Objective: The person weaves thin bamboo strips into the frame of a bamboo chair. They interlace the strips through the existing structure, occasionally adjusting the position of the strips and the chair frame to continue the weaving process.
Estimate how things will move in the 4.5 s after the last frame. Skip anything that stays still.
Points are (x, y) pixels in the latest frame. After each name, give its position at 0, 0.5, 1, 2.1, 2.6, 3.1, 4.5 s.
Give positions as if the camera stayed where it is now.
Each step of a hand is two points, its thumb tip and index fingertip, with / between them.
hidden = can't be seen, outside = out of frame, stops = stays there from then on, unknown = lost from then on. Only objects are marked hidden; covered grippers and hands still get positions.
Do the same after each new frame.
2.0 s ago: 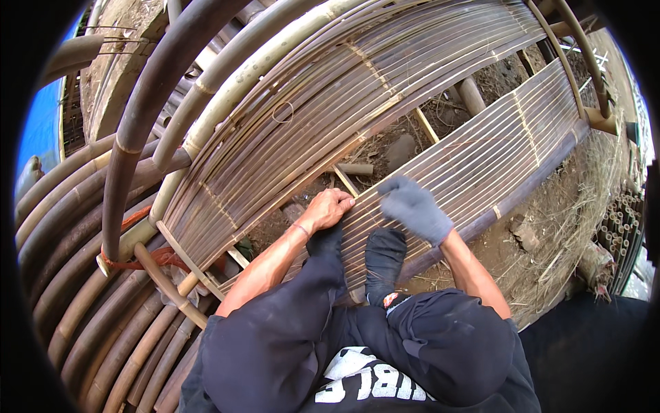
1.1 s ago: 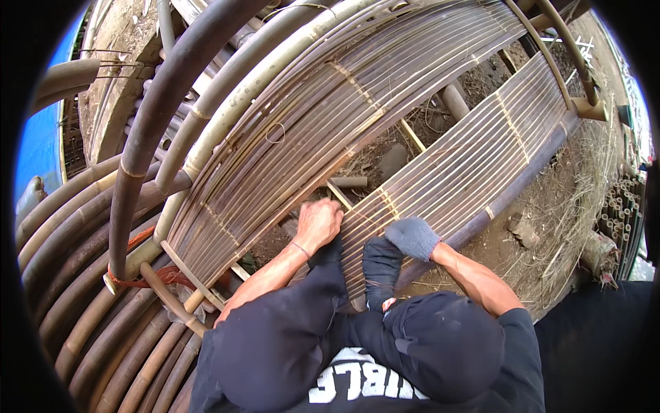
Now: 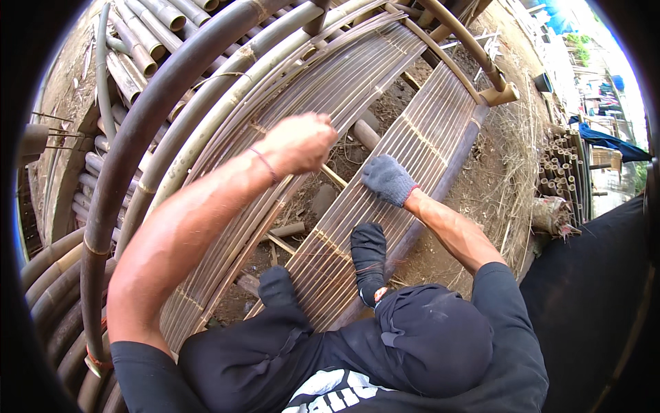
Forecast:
thin brown binding strip: (349, 157) (363, 161) (334, 189) (343, 186) (355, 183) (357, 211) hidden
left hand: (319, 143)/(318, 144) (305, 195)/(308, 183) (333, 191)/(329, 187) (327, 175)/(324, 188) (335, 197)/(329, 196) (337, 195)/(331, 195) outside
right hand: (370, 179)/(369, 177) (426, 121)/(423, 123) (342, 180)/(338, 177) (363, 191)/(362, 183) (375, 185)/(371, 188) (367, 229)/(372, 229) (420, 146)/(418, 131)

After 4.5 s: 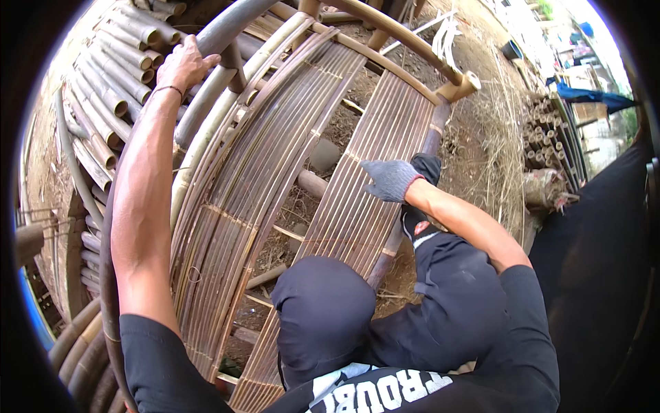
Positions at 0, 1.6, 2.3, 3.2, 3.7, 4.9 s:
thin brown binding strip: hidden (352, 128) (396, 119) (365, 117) (371, 133) (386, 130)
left hand: (217, 55)/(193, 40) (346, 134)/(340, 128) (358, 122)/(347, 126) (382, 145)/(356, 138) stops
right hand: (371, 184)/(369, 166) (358, 113)/(356, 113) (467, 119)/(462, 121) (365, 100)/(374, 103) (378, 131)/(383, 130) (398, 136)/(400, 138)

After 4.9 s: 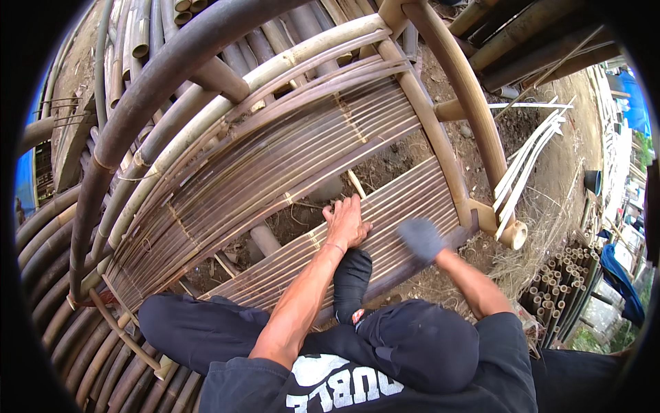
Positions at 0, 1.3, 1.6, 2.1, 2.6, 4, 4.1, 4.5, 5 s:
long flat bamboo slat: (207, 254) (223, 254) (223, 256) (230, 278) (224, 277) (231, 275) stops
thin brown binding strip: (384, 220) hidden hidden hidden hidden (405, 209) (390, 190) (361, 191) (362, 200)
left hand: (369, 226)/(356, 201) (240, 239)/(236, 235) (252, 240)/(240, 239) (265, 253)/(253, 262) (267, 261)/(245, 248) (321, 192)/(330, 184) (329, 198)/(336, 188) (356, 190)/(356, 184) (359, 198)/(360, 198)
right hand: (389, 237)/(392, 237) (403, 140)/(404, 132) (403, 137)/(406, 129) (402, 142)/(405, 138) (408, 160)/(414, 162) (498, 248)/(497, 245) (457, 189)/(456, 194) (367, 189)/(366, 185) (372, 199)/(369, 188)

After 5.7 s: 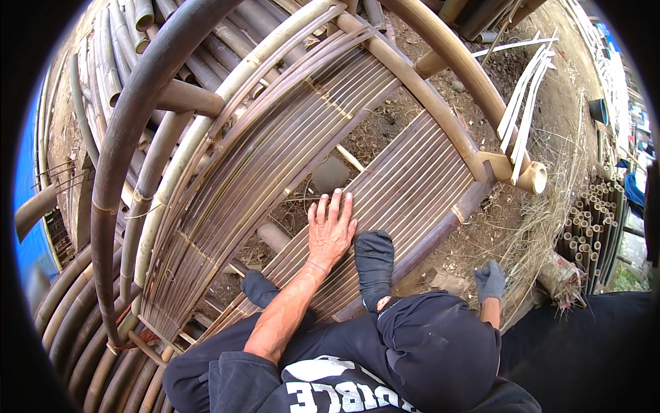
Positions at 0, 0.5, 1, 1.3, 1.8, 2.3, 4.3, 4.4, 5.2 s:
thin brown binding strip: hidden hidden hidden hidden hidden hidden (255, 281) (257, 282) (274, 280)
thin brown binding strip: (418, 227) (406, 224) (391, 210) (361, 196) (378, 182) (370, 158) hidden hidden hidden
left hand: (351, 220)/(349, 195) (336, 215)/(334, 211) (332, 229)/(334, 213) (333, 225)/(328, 223) (352, 177)/(348, 175) (356, 180)/(356, 187) (250, 283)/(252, 273) (248, 289)/(252, 278) (275, 287)/(273, 282)
right hand: (494, 261)/(490, 263) (470, 239)/(467, 242) (454, 223)/(463, 206) (392, 189)/(398, 169) (393, 197)/(394, 202) (410, 135)/(401, 147) (465, 191)/(464, 194) (470, 199)/(470, 201) (282, 299)/(281, 275)

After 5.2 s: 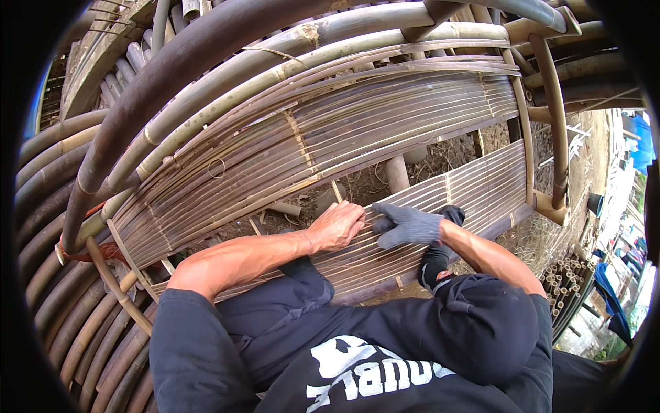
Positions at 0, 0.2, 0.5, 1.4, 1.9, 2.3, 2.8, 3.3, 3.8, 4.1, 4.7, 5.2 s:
thin brown binding strip: hidden hidden hidden hidden hidden hidden hidden hidden hidden hidden (306, 243) (288, 247)
thin brown binding strip: (368, 218) (377, 215) (357, 196) (374, 228) (361, 219) (362, 221) (345, 201) (357, 236) (363, 229) (367, 215) hidden hidden
left hand: (362, 227)/(359, 222) (361, 222)/(357, 211) (318, 208)/(322, 197) (346, 235)/(342, 219) (345, 242)/(336, 223) (346, 249)/(337, 213) (347, 239)/(339, 223) (353, 237)/(341, 218) (351, 235)/(338, 212) (319, 230)/(314, 209) (293, 263)/(297, 256) (280, 275)/(285, 269)
right hand: (382, 239)/(375, 215) (398, 223)/(398, 225) (417, 164)/(418, 161) (415, 246)/(419, 243) (383, 220)/(394, 205) (377, 236)/(385, 236) (375, 168)/(357, 182) (367, 245)/(371, 250) (390, 245)/(382, 234) (404, 213)/(406, 219) (445, 224)/(444, 202) (291, 239)/(293, 233)

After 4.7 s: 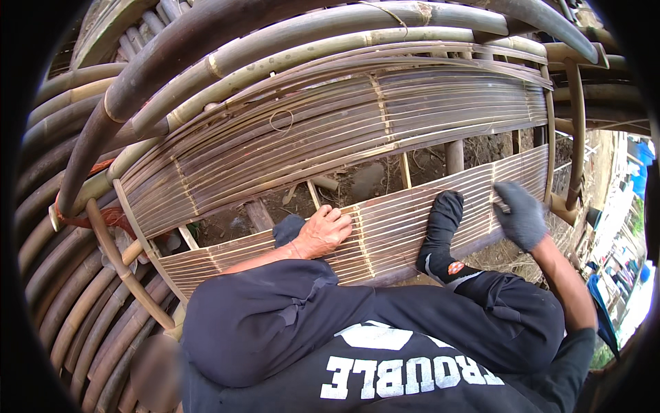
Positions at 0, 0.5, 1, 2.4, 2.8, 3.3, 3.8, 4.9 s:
thin brown binding strip: (358, 215) (339, 218) (352, 219) (349, 212) (330, 210) (304, 190) (318, 216) (328, 217)
left hand: (342, 235)/(346, 228) (328, 248)/(334, 241) (332, 231)/(333, 225) (324, 232)/(323, 227) (322, 218)/(322, 213) (295, 206)/(297, 196) (317, 218)/(315, 216) (318, 217)/(321, 212)
right hand: (499, 205)/(499, 186) (342, 209)/(343, 204) (376, 220)/(385, 215) (382, 207)/(394, 209) (338, 194)/(341, 184) (359, 190)/(361, 188) (323, 224)/(322, 212) (335, 231)/(340, 232)

